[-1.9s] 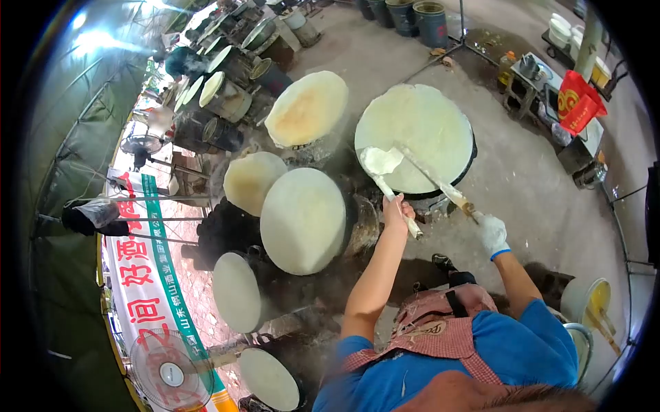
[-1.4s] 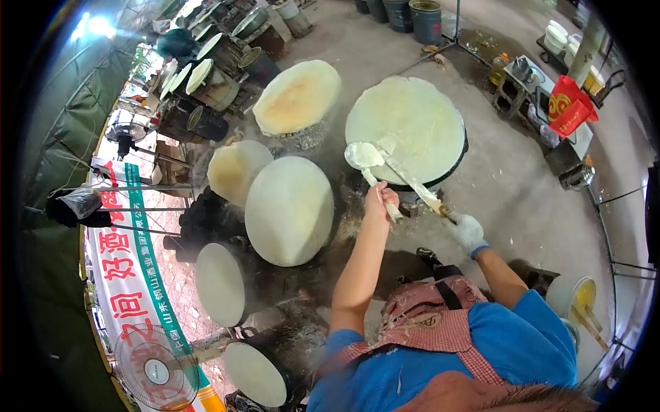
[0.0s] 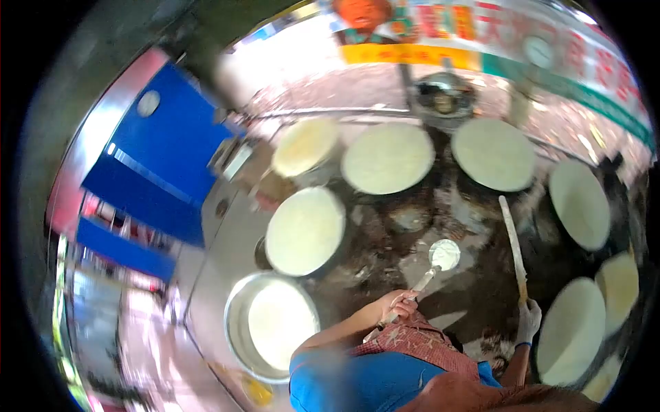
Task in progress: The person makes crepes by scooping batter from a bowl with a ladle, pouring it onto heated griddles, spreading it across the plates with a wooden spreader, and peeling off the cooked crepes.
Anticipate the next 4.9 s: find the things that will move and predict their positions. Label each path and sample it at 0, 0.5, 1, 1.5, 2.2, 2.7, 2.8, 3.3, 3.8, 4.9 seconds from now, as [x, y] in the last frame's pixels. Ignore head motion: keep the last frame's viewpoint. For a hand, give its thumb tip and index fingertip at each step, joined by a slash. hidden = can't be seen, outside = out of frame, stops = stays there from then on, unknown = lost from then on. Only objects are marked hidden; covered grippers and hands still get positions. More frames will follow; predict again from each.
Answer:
long-handled metal ladle: [425, 279] [336, 293] [326, 319] [285, 342] [345, 288] [418, 372] [424, 400] outside outside outside
long flat wooden spreader: [515, 250] [369, 216] [386, 227] [351, 301] [429, 293] outside outside outside outside outside
left hand: [415, 290]/[414, 296] [338, 308]/[335, 320] [326, 337]/[328, 334] [290, 358]/[290, 366] [332, 301]/[321, 307] [399, 365]/[384, 364] [407, 392]/[392, 392] outside outside outside
right hand: [522, 302]/[522, 304] [406, 237]/[415, 232] [426, 256]/[433, 243] [388, 286]/[390, 281] [432, 345]/[438, 346] outside outside outside outside outside

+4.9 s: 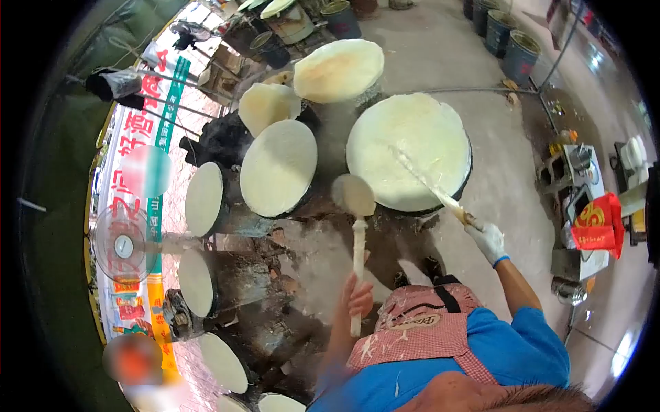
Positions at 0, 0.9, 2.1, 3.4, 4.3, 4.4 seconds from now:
long-handled metal ladle: [359, 239] [276, 343] [317, 394] [297, 385] outside outside
long flat wooden spreader: [438, 191] [273, 286] [294, 395] [283, 387] [205, 404] [210, 399]
large round cooked crepe: [280, 404] [280, 404] [280, 404] outside outside outside
left hand: [352, 271]/[352, 295] [292, 361]/[291, 348] [319, 385]/[319, 384] [286, 374]/[280, 371] [280, 409]/[276, 407] outside/[275, 411]
right hand: [471, 228]/[472, 221] [314, 280]/[316, 272] [263, 370]/[260, 372] [266, 401]/[268, 402] [212, 407]/[215, 405] [219, 399]/[221, 398]

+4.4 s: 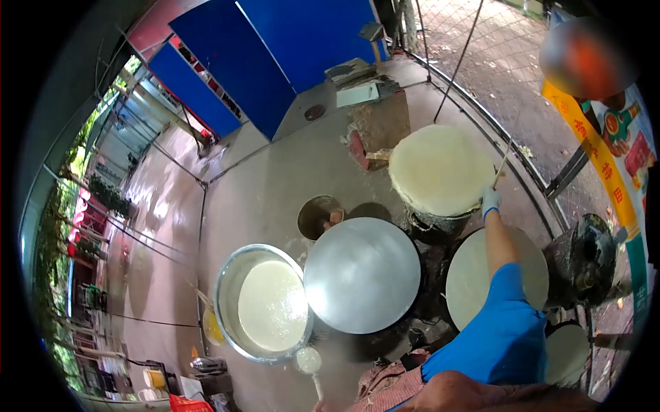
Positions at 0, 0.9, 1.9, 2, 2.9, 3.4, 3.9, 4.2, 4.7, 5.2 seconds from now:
long-handled metal ladle: [316, 381] [258, 350] [125, 315] [168, 326] [303, 307] [334, 261] [283, 315] [279, 323] [286, 318] [277, 347]
long flat wooden spreader: [501, 166] [273, 335] [180, 292] [221, 319] [392, 352] [381, 290] [394, 300] [382, 297] [348, 278] [357, 282]
left hand: [322, 389]/[325, 393] [262, 355]/[264, 357] [141, 339]/[140, 330] [172, 340]/[171, 341] [303, 324]/[303, 324] [327, 286]/[325, 264] [277, 338]/[275, 320] [272, 347]/[270, 330] [281, 349]/[277, 331] [283, 373]/[275, 359]
right hand: [488, 182]/[487, 186] [288, 328]/[293, 327] [225, 337]/[228, 328] [250, 346]/[258, 341] [394, 403]/[409, 394] [389, 338]/[396, 330] [381, 325]/[388, 320] [375, 328]/[378, 323] [371, 316]/[372, 314] [394, 307]/[396, 312]

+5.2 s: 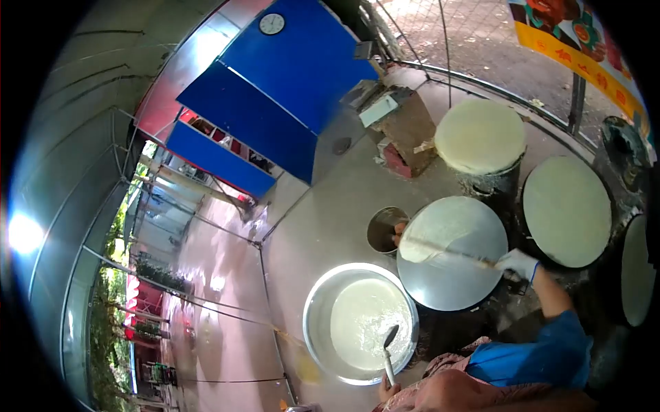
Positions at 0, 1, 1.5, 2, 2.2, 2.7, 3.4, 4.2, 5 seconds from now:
long-handled metal ladle: [388, 358] [387, 385] [389, 383] [382, 397] [371, 397] outside [384, 397] [405, 381] [390, 380]
long flat wooden spreader: [454, 253] [445, 244] [457, 280] [503, 291] [498, 302] [449, 318] [483, 271] [494, 220] [490, 256]
left hand: [399, 383]/[388, 372] [405, 401]/[394, 393] [404, 401]/[391, 395] outside/[387, 408] outside/[379, 411] outside outside outside/[414, 397] [392, 392]/[389, 399]
right hand: [495, 262]/[499, 267] [478, 245]/[481, 247] [507, 268]/[505, 266] [557, 289]/[554, 286] [520, 344]/[520, 338] [465, 355]/[471, 347] [491, 316]/[494, 311] [509, 257]/[511, 259] [509, 281]/[510, 278]

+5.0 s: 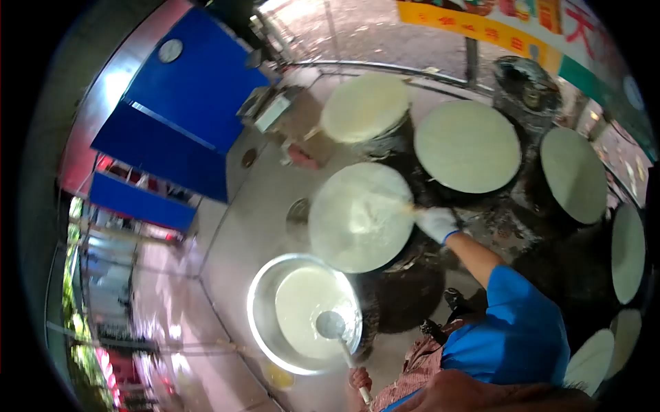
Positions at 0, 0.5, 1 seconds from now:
long-handled metal ladle: [345, 352] [339, 284] [352, 315]
long flat wooden spreader: [392, 204] [408, 202] [374, 267]
left hand: [353, 364]/[353, 372] [345, 292]/[345, 299] [352, 327]/[356, 338]
right hand: [420, 220]/[421, 218] [442, 236]/[444, 230] [429, 287]/[431, 280]

